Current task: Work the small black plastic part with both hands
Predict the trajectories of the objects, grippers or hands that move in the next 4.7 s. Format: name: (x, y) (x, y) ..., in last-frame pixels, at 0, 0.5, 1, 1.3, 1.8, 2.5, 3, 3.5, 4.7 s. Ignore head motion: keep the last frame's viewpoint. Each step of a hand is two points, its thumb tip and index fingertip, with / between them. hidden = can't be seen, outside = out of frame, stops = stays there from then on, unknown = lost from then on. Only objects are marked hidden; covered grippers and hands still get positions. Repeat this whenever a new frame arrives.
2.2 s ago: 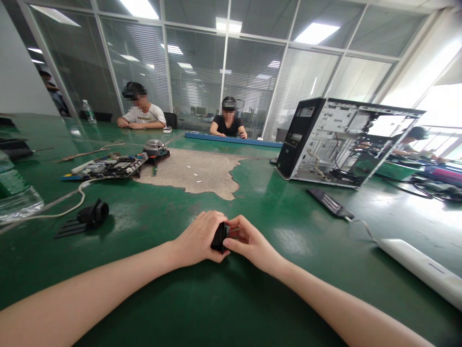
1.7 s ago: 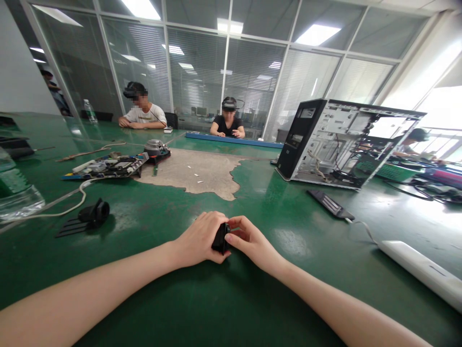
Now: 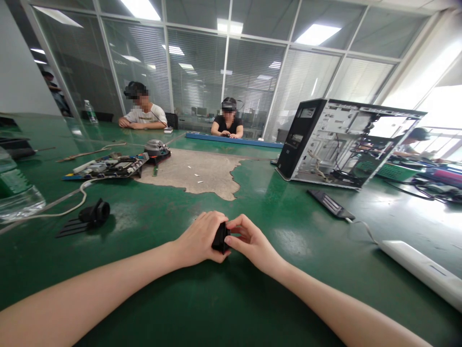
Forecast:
right hand: (226, 239)/(231, 232) (226, 244)/(232, 232) (226, 243)/(229, 231) (226, 237)/(232, 232) (226, 250)/(234, 232) (226, 242)/(231, 233) (225, 247)/(230, 231) (226, 238)/(228, 228) (226, 236)/(230, 229)

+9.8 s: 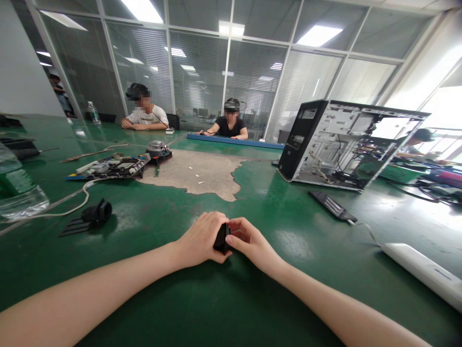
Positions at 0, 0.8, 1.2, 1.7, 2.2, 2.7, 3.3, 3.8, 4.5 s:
right hand: (226, 238)/(227, 229) (226, 245)/(228, 233) (227, 236)/(230, 229) (228, 236)/(231, 232) (229, 238)/(232, 233) (227, 246)/(232, 233) (227, 245)/(232, 232) (226, 248)/(231, 233) (227, 241)/(233, 233)

